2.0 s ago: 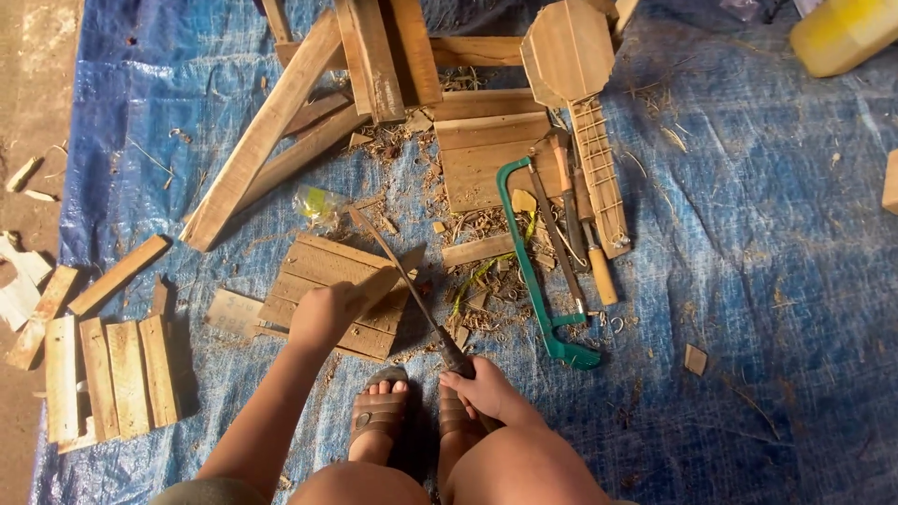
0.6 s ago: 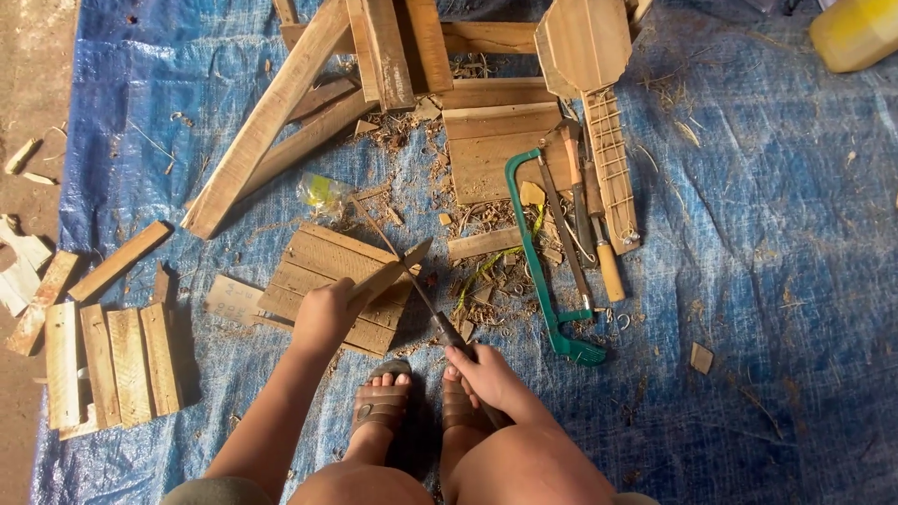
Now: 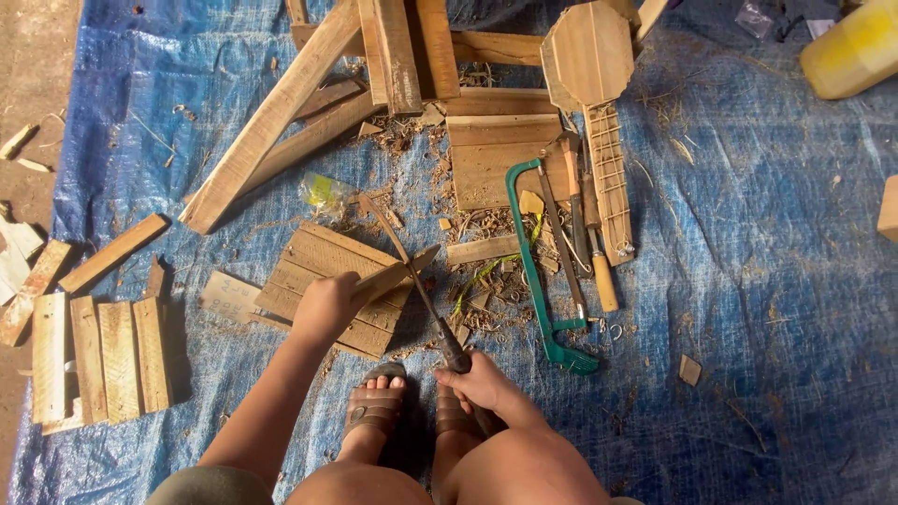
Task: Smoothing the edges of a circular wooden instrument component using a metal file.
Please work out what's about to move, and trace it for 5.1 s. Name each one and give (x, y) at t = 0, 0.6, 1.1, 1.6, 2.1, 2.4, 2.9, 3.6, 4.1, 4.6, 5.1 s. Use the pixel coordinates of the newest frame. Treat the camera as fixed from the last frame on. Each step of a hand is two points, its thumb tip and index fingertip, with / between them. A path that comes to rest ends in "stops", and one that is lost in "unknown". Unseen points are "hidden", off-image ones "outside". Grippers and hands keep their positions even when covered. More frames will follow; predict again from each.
long-handled curved billhook knife: (436, 317) (440, 312) (436, 306) (438, 312) (433, 311) (431, 317) (451, 296) (429, 326) (425, 331) (467, 274) (428, 318)
right hand: (436, 375)/(453, 385) (447, 360)/(454, 379) (443, 359)/(460, 368) (442, 361)/(453, 372) (442, 360)/(454, 370) (439, 369)/(450, 377) (453, 348)/(454, 357) (443, 358)/(447, 392) (437, 365)/(440, 390) (467, 335)/(467, 354) (442, 357)/(447, 386)

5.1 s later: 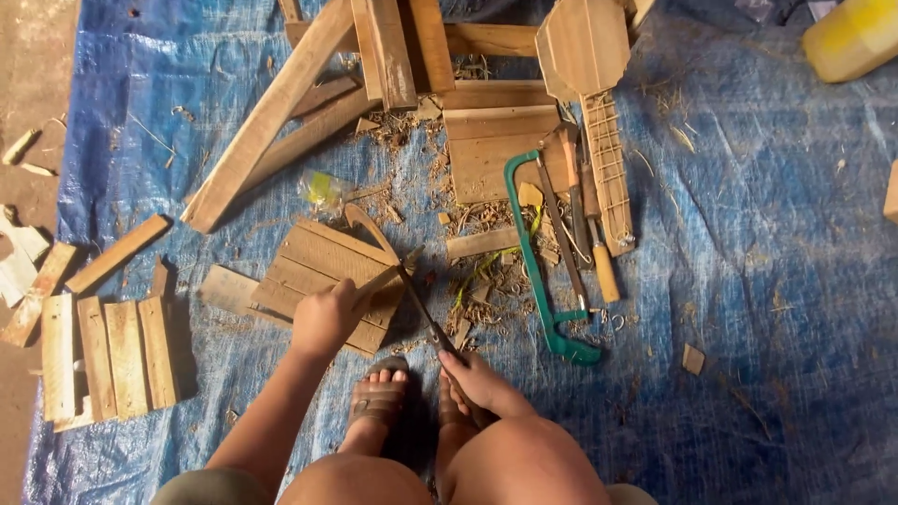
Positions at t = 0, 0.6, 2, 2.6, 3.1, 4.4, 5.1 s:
round wooden piece with a short neck: (372, 286) (369, 292) (356, 287) (360, 289) (352, 306) stops
long-handled curved billhook knife: (428, 318) (425, 321) (445, 303) (422, 327) (422, 337) (427, 332) (432, 319)
left hand: (363, 294)/(344, 307) (359, 302)/(340, 308) (349, 308)/(332, 308) (346, 304)/(329, 310) (340, 306)/(323, 306) (358, 310)/(339, 312) (350, 307)/(331, 311)
right hand: (443, 358)/(448, 386) (450, 354)/(446, 389) (468, 346)/(461, 368) (444, 372)/(450, 386) (436, 400)/(449, 395) (443, 369)/(449, 393) (452, 360)/(452, 381)

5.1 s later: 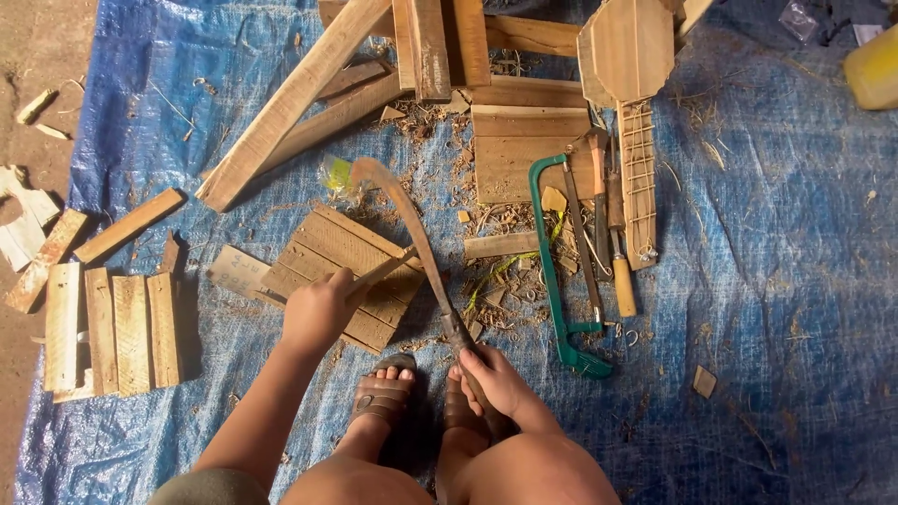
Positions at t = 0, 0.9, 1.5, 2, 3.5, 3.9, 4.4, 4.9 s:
round wooden piece with a short neck: (368, 281) (374, 278) (372, 273) (364, 276) (374, 293) (372, 296) (357, 312) (361, 329)
long-handled curved billhook knife: (446, 307) (436, 318) (432, 316) (428, 316) (488, 310) (491, 313) (464, 323) (455, 330)
left hand: (363, 287)/(343, 290) (368, 288)/(347, 290) (368, 281)/(346, 279) (358, 270)/(338, 266) (373, 325)/(376, 299) (356, 301)/(357, 289) (325, 288)/(319, 294) (326, 314)/(320, 303)
right hand: (464, 350)/(462, 371) (447, 361)/(452, 379) (450, 352)/(452, 377) (444, 351)/(447, 376) (487, 353)/(491, 365) (492, 357)/(487, 362) (463, 372)/(464, 372) (453, 381)/(454, 383)

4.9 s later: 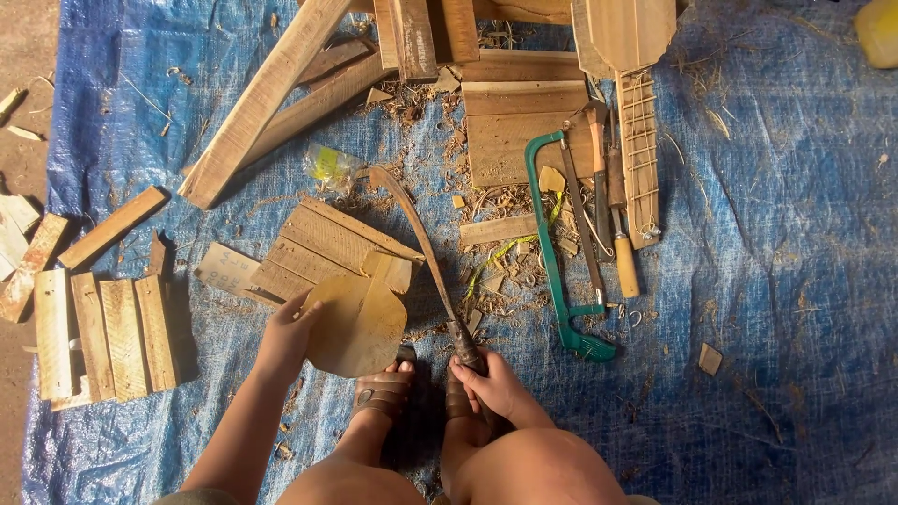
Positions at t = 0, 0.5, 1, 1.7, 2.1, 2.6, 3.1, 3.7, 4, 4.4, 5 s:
round wooden piece with a short neck: (356, 320) (356, 279) (352, 270) (352, 251) (351, 270) (358, 278) (359, 274) (352, 279) (351, 275) (365, 269) (371, 264)
long-handled curved billhook knife: (453, 317) (458, 309) (448, 297) (459, 293) (465, 294) (419, 321) (429, 308) (426, 312) (423, 303) (421, 303) (453, 282)
left hand: (318, 307)/(312, 295) (324, 308)/(322, 293) (326, 296)/(321, 289) (312, 271)/(318, 242) (319, 289)/(328, 259) (342, 294)/(336, 285) (345, 289)/(337, 291) (371, 290)/(359, 290) (369, 292)/(360, 290) (365, 290)/(362, 289) (364, 285)/(353, 285)
right hand: (454, 370)/(455, 371) (461, 363)/(457, 367) (476, 331)/(468, 352) (473, 334)/(467, 354) (476, 335)/(469, 345) (441, 352)/(447, 374) (450, 345)/(443, 360) (442, 343)/(444, 363) (444, 343)/(440, 355) (451, 334)/(451, 357) (463, 319)/(456, 332)

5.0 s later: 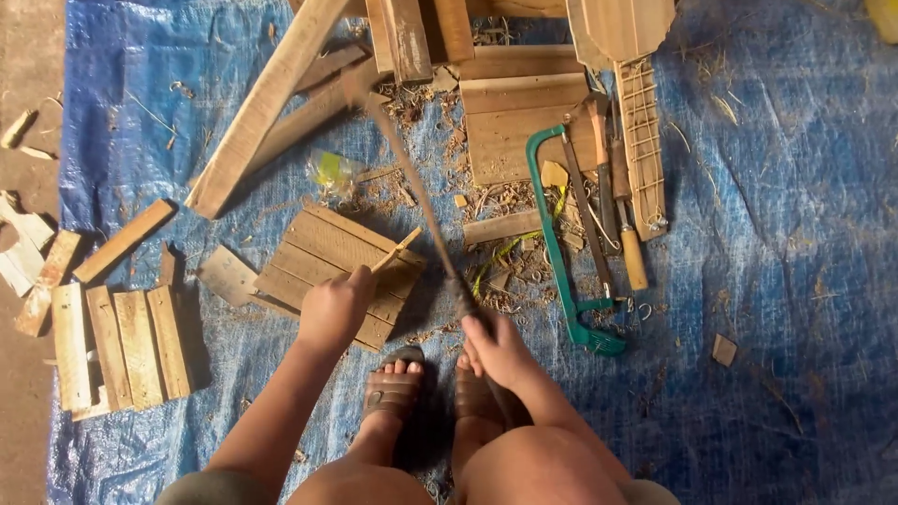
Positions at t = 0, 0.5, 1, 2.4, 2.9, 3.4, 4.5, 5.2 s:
round wooden piece with a short neck: (376, 268) (371, 282) (365, 282) (395, 270) (399, 279) (393, 272) (384, 266) (382, 267)
long-handled curved billhook knife: (457, 283) (436, 312) (436, 304) (505, 296) stops
green hacksaw: (565, 248) (565, 248) (565, 248) (581, 247) (575, 247) (560, 270) (436, 268) (437, 269)
left hand: (370, 289)/(360, 290) (361, 284)/(349, 281) (358, 286)/(340, 278) (381, 288)/(369, 288) (385, 297)/(375, 283) (381, 287)/(372, 273) (373, 277)/(362, 282) (374, 282)/(362, 283)
right hand: (469, 319)/(462, 333) (453, 341)/(459, 367) (456, 339)/(456, 360) (574, 319)/(586, 320) (568, 323)/(583, 334) (588, 368)/(589, 367) (505, 385)/(505, 384) (504, 345)/(510, 365)

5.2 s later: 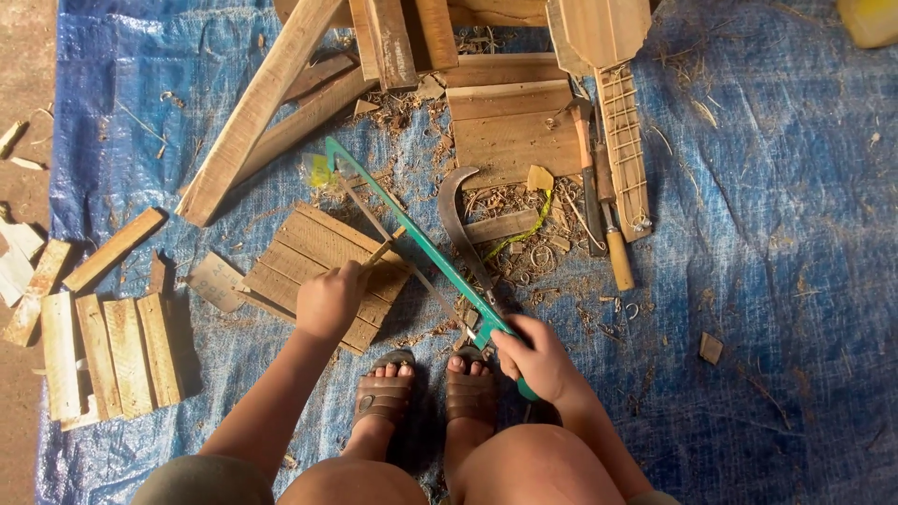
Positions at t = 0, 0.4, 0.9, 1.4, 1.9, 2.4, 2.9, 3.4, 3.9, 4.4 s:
round wooden piece with a short neck: (370, 261) (367, 255) (354, 280) (371, 276) stops
green hacksaw: (424, 260) (405, 265) (415, 266) (419, 268) (417, 264) (416, 253) (412, 246) (409, 252) (435, 274) (441, 271)
left hand: (363, 276)/(351, 278) (362, 273)/(347, 273) (362, 263)/(335, 271) (358, 260)/(339, 242) (393, 278)/(372, 246) stops
right hand: (492, 335)/(498, 354) (476, 345)/(483, 362) (494, 359)/(493, 364) (476, 364)/(473, 367) (474, 361)/(470, 363) (481, 341)/(479, 347) (480, 323)/(480, 333) (473, 322)/(479, 338) (512, 364)/(508, 368) (523, 347)/(522, 358)

